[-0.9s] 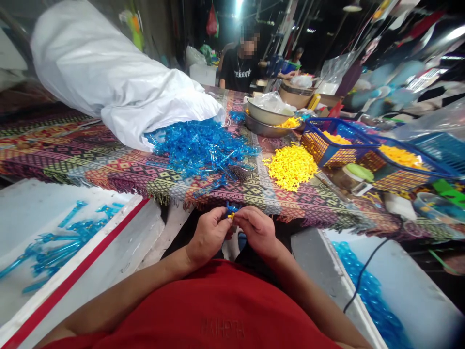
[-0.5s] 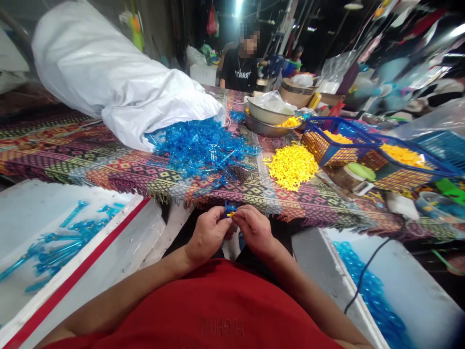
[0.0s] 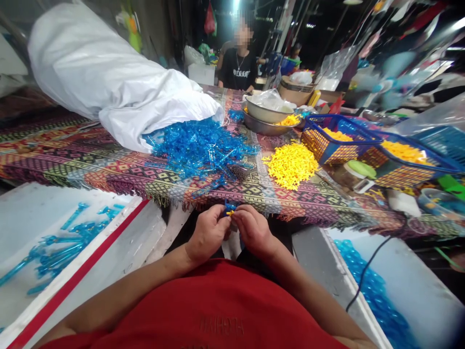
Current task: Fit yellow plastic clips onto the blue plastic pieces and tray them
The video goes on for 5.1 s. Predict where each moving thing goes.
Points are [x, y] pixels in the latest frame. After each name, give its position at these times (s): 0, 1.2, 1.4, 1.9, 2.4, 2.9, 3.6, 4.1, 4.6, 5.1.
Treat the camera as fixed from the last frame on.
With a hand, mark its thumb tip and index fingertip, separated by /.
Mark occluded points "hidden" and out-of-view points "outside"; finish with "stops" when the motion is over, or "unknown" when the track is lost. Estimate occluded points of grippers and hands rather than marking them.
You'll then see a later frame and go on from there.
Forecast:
translucent blue plastic piece: [230, 208] [225, 208] [221, 214] [214, 219] [217, 222] [223, 210] [219, 208] [218, 209] [219, 206] [211, 206]
small yellow plastic clip: [230, 213] [226, 211] [225, 209] [219, 211] [222, 213] [223, 213] [221, 212] [219, 214] hidden hidden
left hand: [231, 218]/[233, 217] [230, 216]/[232, 212] [225, 212]/[230, 211] [220, 211]/[224, 220] [223, 214]/[226, 221] [227, 218]/[228, 226] [222, 216]/[224, 223] [221, 217]/[222, 222] [223, 215]/[227, 219] [213, 214]/[218, 220]
right hand: [237, 220]/[231, 219] [235, 215]/[226, 209] [235, 215]/[225, 209] [227, 211]/[222, 212] [229, 211]/[227, 216] [232, 217]/[224, 218] [228, 215]/[223, 215] [226, 214]/[222, 212] [227, 217]/[218, 213] [217, 215]/[211, 215]

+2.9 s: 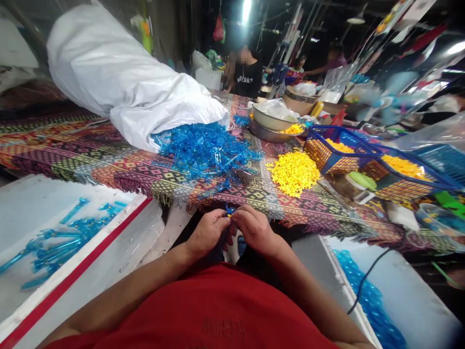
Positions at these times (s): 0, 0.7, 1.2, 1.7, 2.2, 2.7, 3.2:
translucent blue plastic piece: [229, 212] [225, 211] [224, 211] [226, 209] [218, 208] [195, 201] [190, 222]
small yellow plastic clip: [229, 215] [227, 215] [225, 217] hidden hidden hidden [194, 203]
left hand: [233, 221]/[234, 229] [228, 219]/[229, 226] [227, 220]/[227, 225] [229, 217]/[233, 222] [219, 216]/[223, 223] [201, 209]/[203, 214] [195, 203]/[199, 210]
right hand: [238, 220]/[230, 220] [234, 218]/[230, 218] [233, 217]/[228, 215] [233, 220]/[225, 216] [223, 217]/[217, 217] [199, 212]/[200, 215] [216, 192]/[208, 185]

